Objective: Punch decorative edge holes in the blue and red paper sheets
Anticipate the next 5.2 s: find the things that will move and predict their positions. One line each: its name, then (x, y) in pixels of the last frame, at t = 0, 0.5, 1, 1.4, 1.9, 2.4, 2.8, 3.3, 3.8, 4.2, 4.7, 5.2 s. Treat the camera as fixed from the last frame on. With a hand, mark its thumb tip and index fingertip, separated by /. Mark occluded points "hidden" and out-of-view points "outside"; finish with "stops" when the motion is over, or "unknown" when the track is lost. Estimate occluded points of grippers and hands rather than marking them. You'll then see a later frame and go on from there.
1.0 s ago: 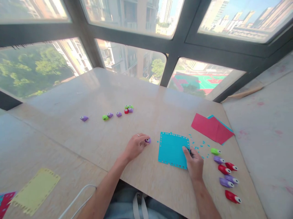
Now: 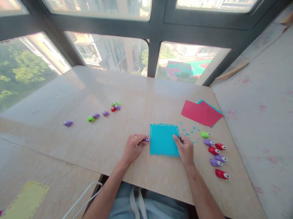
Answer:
left hand: (146, 141)/(149, 138) (147, 141)/(150, 138) (148, 141)/(149, 137) (148, 141)/(150, 138) (150, 141)/(151, 138) (147, 137)/(143, 136) (152, 138)/(147, 143) (153, 135)/(145, 142) (155, 136)/(147, 142) (156, 136)/(146, 141) (154, 137)/(148, 143) (156, 137)/(149, 143)
right hand: (174, 135)/(176, 142) (174, 135)/(173, 140) (175, 134)/(174, 140) (174, 134)/(172, 139) (173, 134)/(172, 140) (173, 135)/(171, 137) (172, 135)/(170, 137) (172, 135)/(171, 138) stops

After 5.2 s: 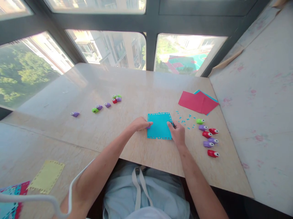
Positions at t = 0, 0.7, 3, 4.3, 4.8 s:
blue paper sheet with punched edges: (160, 126) (160, 126) (161, 132) stops
purple craft punch: (149, 127) (146, 125) (196, 132) stops
green craft punch: (95, 110) (95, 110) (95, 110) (94, 116) (95, 121)
left hand: (153, 124)/(147, 129) (145, 127)/(148, 124) (173, 113)/(174, 114) (92, 120)/(95, 115) (94, 125)/(95, 120)

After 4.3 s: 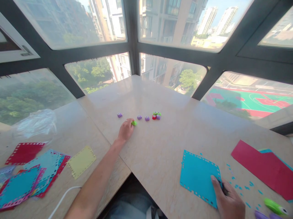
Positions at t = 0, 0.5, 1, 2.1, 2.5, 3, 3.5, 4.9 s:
green craft punch: (134, 123) (133, 128) (133, 131) (135, 131) (157, 143) (183, 166) (184, 165) (187, 167)
small black pen-like tool: (222, 185) (222, 186) (223, 187) (223, 186) (223, 185) (229, 187) (230, 188) (226, 185)
left hand: (131, 125)/(134, 122) (130, 131)/(133, 127) (132, 134)/(131, 133) (137, 132)/(134, 128) (155, 144)/(156, 141) (177, 165)/(186, 166) (181, 166)/(186, 165) (184, 168)/(187, 165)
right hand: (213, 177)/(215, 180) (212, 177)/(214, 180) (212, 177)/(214, 179) (214, 176)/(212, 177) (215, 176)/(212, 178) (221, 177)/(222, 188) (222, 177)/(219, 184) (219, 176)/(213, 176)

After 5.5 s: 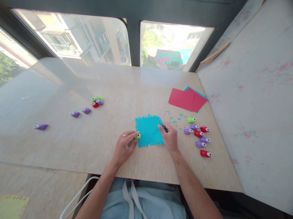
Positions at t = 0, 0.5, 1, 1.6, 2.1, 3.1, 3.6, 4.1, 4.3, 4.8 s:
left hand: (136, 139)/(140, 133) (137, 140)/(139, 134) (137, 139)/(138, 134) (136, 140)/(135, 132) (135, 140)/(137, 135) (136, 141)/(136, 141) (134, 133)/(134, 136) (140, 132)/(135, 137) (141, 130)/(134, 136) (142, 130)/(135, 137)

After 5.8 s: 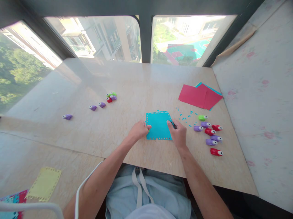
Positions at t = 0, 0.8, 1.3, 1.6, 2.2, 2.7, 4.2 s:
green craft punch: (147, 130) (146, 129) (141, 127) (144, 125) hidden hidden (204, 145)
left hand: (150, 127)/(145, 128) (150, 130)/(147, 125) (142, 129)/(143, 126) (147, 128)/(145, 125) (210, 145)/(206, 144) (206, 145)/(204, 148) (88, 115)/(85, 113)

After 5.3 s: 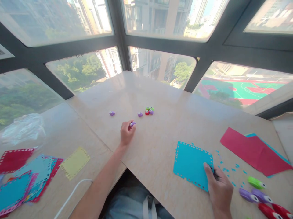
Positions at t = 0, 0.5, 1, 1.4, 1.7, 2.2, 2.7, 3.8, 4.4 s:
blue paper sheet with punched edges: (193, 165) (192, 164) (195, 163) (196, 162) (194, 160) (196, 160) stops
purple craft punch: (132, 125) (162, 149) (172, 157) (172, 158) (172, 158) (175, 156) stops
small black pen-like tool: (215, 173) (215, 173) (220, 173) (219, 172) (218, 171) (219, 170) stops
left hand: (135, 125)/(134, 122) (166, 151)/(165, 147) (171, 158)/(177, 157) (169, 159)/(174, 159) (169, 159)/(173, 158) (174, 158)/(176, 157) stops
right hand: (205, 164)/(208, 171) (207, 164)/(208, 172) (210, 163)/(214, 176) (211, 163)/(215, 176) (210, 162)/(212, 173) (212, 161)/(209, 168) (215, 162)/(213, 171) (213, 162)/(212, 171) (214, 162)/(214, 174)

